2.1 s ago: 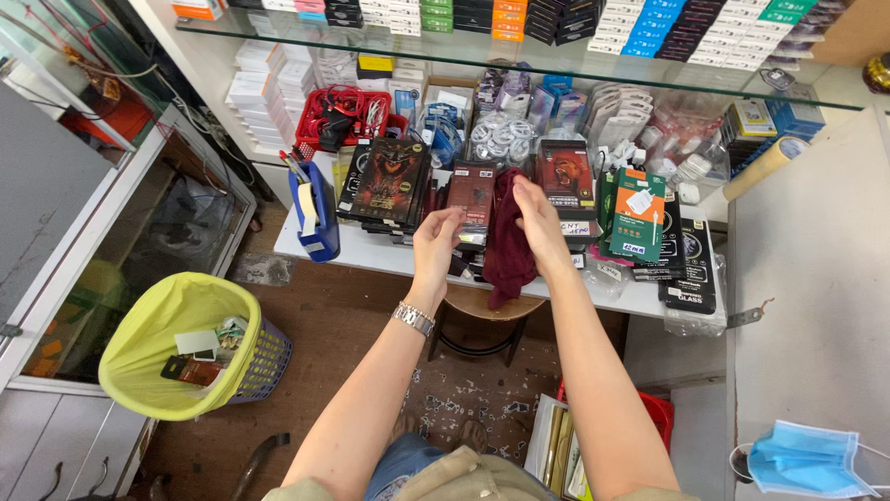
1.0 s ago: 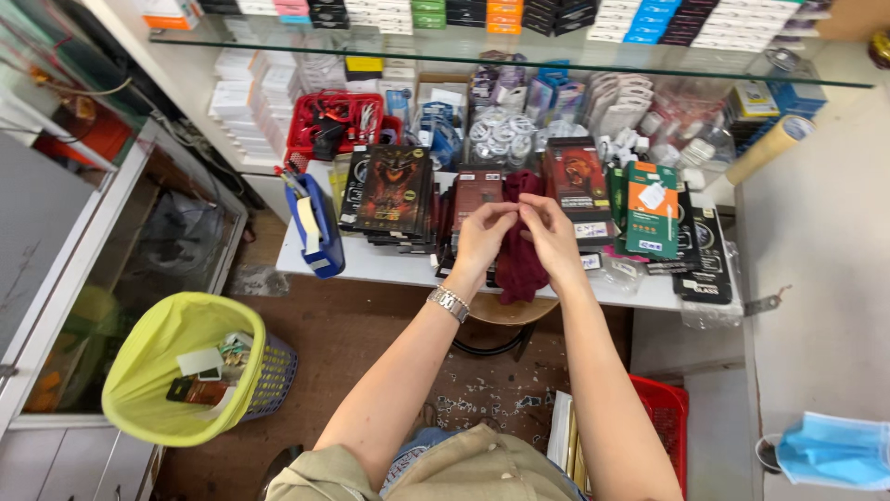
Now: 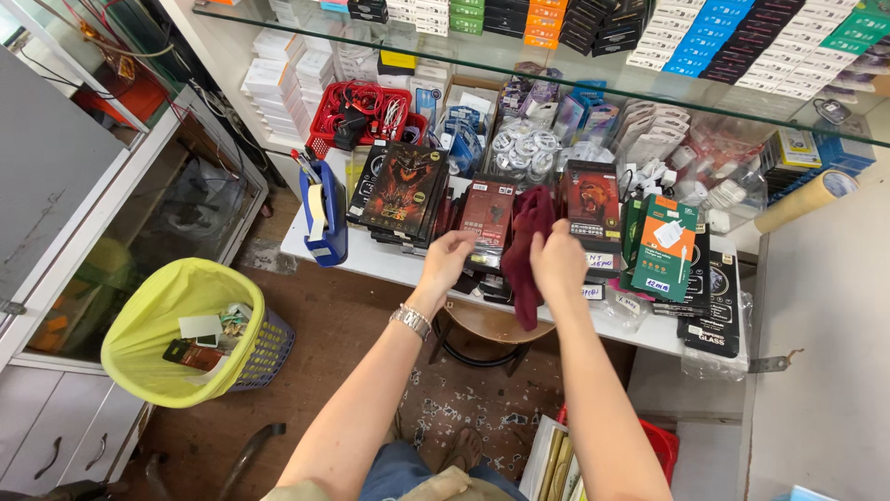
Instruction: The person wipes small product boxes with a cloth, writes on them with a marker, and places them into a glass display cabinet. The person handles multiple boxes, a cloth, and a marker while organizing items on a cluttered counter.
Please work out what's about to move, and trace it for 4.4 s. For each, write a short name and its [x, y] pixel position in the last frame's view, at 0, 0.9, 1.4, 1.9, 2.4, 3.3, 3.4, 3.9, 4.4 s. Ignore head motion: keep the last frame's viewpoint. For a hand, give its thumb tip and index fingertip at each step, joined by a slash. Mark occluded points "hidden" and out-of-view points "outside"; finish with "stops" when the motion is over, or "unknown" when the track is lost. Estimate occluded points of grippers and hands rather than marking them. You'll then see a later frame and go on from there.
maroon cloth: [528, 250] [401, 204] [418, 195] [400, 205] [452, 145] [421, 158] [393, 173] [444, 186] [557, 212]
black dragon-print screen protector box: [406, 185] [406, 185] [406, 184] [409, 175] [390, 170] [367, 162] [393, 160] [383, 162] [485, 200]
left hand: [470, 244]/[474, 235] [389, 200]/[396, 210] [402, 216]/[407, 216] [395, 210]/[394, 203] [395, 202]/[408, 174] [377, 185]/[382, 175] [384, 189]/[394, 181] [389, 181]/[395, 174] [470, 213]/[468, 197]
right hand: [538, 234]/[555, 232] [394, 208]/[418, 182] [405, 213]/[429, 184] [402, 222]/[412, 187] [445, 153]/[476, 136] [409, 180]/[432, 161] [384, 198]/[400, 173] [437, 190]/[462, 169] [584, 173]/[591, 165]

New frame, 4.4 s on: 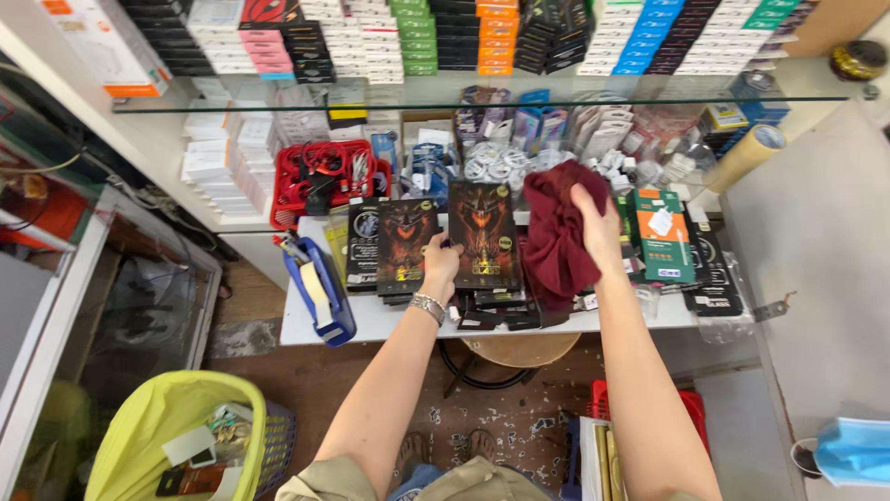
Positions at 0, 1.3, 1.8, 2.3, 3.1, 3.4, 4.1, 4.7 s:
maroon cloth: [560, 230] [438, 238] [435, 172] [456, 289] [519, 261] [501, 264] [486, 258] [449, 174]
black dragon-print screen protector box: [483, 234] [495, 247] [495, 247] [495, 247] hidden hidden hidden hidden
black dragon-print screen protector box: [407, 245] [395, 205] [409, 248] [424, 224] [481, 241] [472, 239] stops
black dragon-print screen protector box: hidden [405, 269] [405, 269] [405, 269] [405, 269] [406, 259] [407, 258] [410, 242]
left hand: [461, 247]/[454, 231] [382, 222]/[386, 212] [400, 252]/[406, 226] [404, 237]/[407, 228] [460, 249]/[430, 233] [391, 271]/[364, 275] [401, 283]/[383, 280] [400, 252]/[402, 223]
right hand: [578, 188]/[577, 178] [438, 246]/[456, 220] [435, 184]/[458, 163] [482, 210]/[444, 208] [529, 214]/[508, 232] [506, 216]/[487, 238] [503, 209]/[480, 225] [433, 188]/[460, 162]

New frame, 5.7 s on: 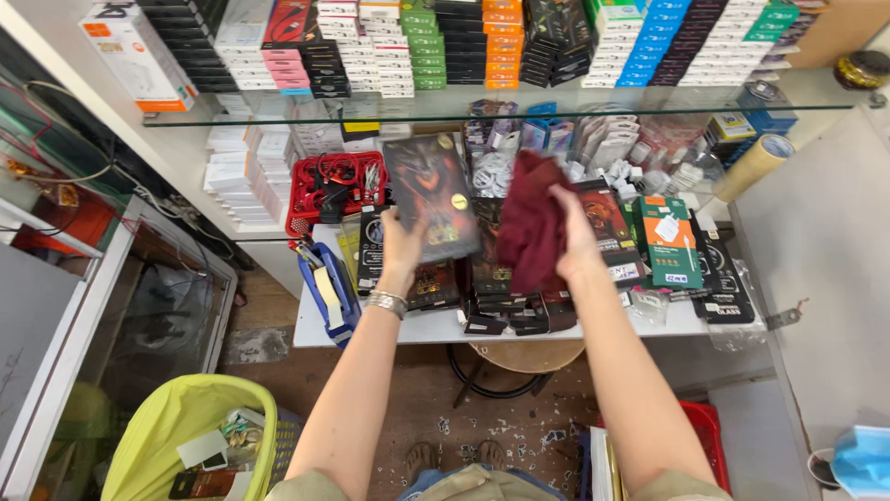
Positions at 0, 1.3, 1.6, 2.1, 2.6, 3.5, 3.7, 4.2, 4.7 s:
maroon cloth: [531, 220] [414, 218] [403, 199] [422, 232] [439, 261] [424, 256] stops
black dragon-print screen protector box: [431, 196] [494, 239] [494, 239] [494, 239] [494, 239] hidden hidden hidden hidden
black dragon-print screen protector box: [434, 283] [392, 189] [417, 208] [421, 195] [360, 217] [488, 241] [488, 238] [540, 246] [577, 340]
left hand: [425, 216]/[401, 206] [394, 223]/[399, 209] [398, 239]/[403, 223] [412, 213]/[395, 200] [352, 233]/[337, 220] [475, 251]/[479, 254] [475, 244]/[473, 253] [516, 254]/[521, 253] [565, 285]/[564, 278]
right hand: [553, 190]/[533, 190] [406, 227]/[429, 199] [407, 213]/[426, 186] [459, 190]/[431, 189] [445, 216]/[449, 221] [513, 254]/[512, 260] [506, 255]/[502, 266] [560, 239]/[542, 244] [614, 344]/[624, 324]

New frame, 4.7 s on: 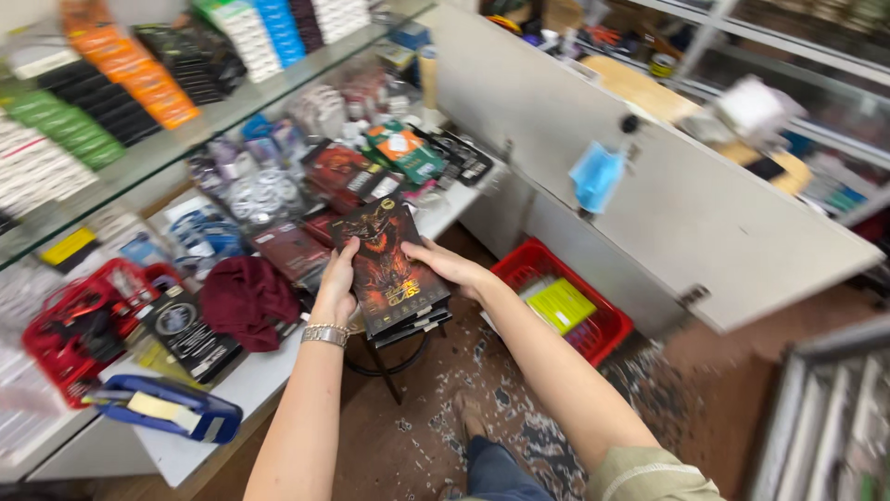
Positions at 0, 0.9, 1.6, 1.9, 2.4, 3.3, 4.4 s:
black dragon-print screen protector box: [388, 263] [765, 422] outside outside outside outside [860, 65]
left hand: [357, 237]/[359, 234] [671, 318]/[677, 333] [853, 399]/[862, 415] [842, 348]/[835, 347] outside/[871, 338] outside [758, 125]/[716, 138]
right hand: [408, 244]/[417, 231] [736, 322]/[724, 303] outside outside/[868, 408] outside outside [784, 123]/[770, 127]

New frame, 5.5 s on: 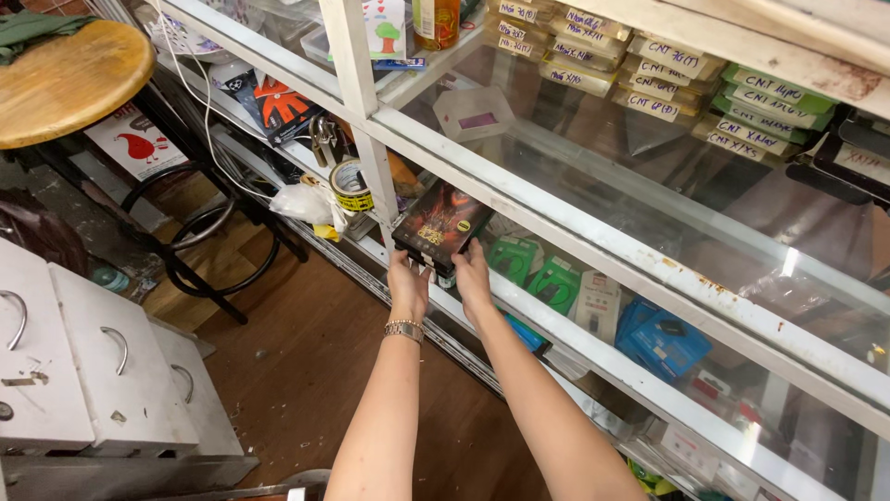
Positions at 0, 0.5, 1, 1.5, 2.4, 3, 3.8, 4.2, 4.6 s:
black dragon-print screen protector box: [442, 223] [435, 246] [435, 246] [435, 246] [435, 246] [435, 246] hidden hidden hidden
left hand: [404, 251]/[408, 241] [392, 292]/[399, 281] [389, 358]/[408, 339] outside unknown
right hand: [455, 255]/[470, 236] [446, 291]/[448, 269] [470, 332]/[471, 300] [566, 497]/[549, 434] outside unknown

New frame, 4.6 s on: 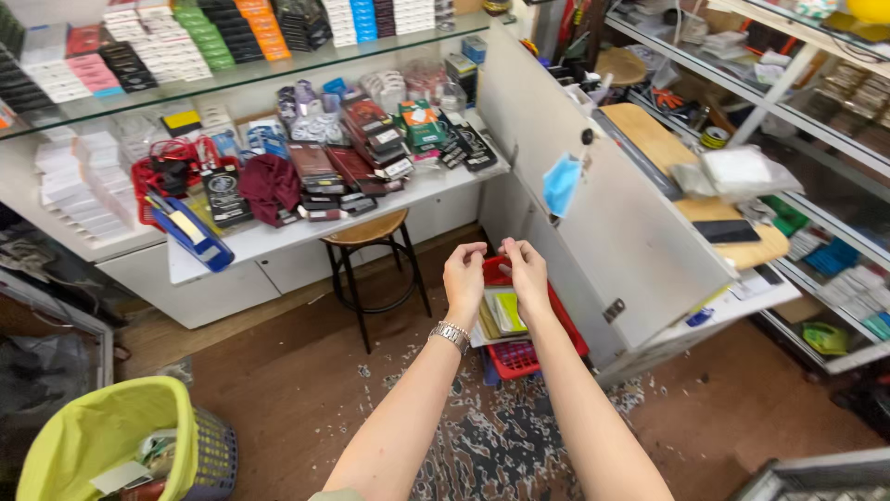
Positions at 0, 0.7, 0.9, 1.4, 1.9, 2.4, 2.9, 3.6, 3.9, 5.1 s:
maroon cloth: [268, 186] [268, 186] [268, 186] [266, 185] [272, 182] [271, 141] [246, 151] [286, 126] [314, 161] [313, 153]
red screen protector box: hidden hidden hidden hidden [252, 183] [285, 211] [257, 181] [267, 153] [253, 142] [267, 131]
left hand: [477, 252]/[484, 247] [307, 200]/[312, 195] [279, 190]/[277, 185] [265, 203]/[242, 196] [270, 189]/[268, 189] [286, 217]/[269, 228] [256, 174]/[267, 180] [267, 166]/[259, 161] [253, 156]/[245, 152] [245, 129]/[264, 132]
right hand: [509, 239]/[502, 250] [330, 190]/[330, 194] [305, 180]/[306, 182] [284, 178]/[291, 175] [261, 173]/[288, 172] [275, 129]/[280, 127] [250, 161]/[255, 143] [280, 120]/[295, 111] [300, 152]/[310, 141] [269, 126]/[270, 112]

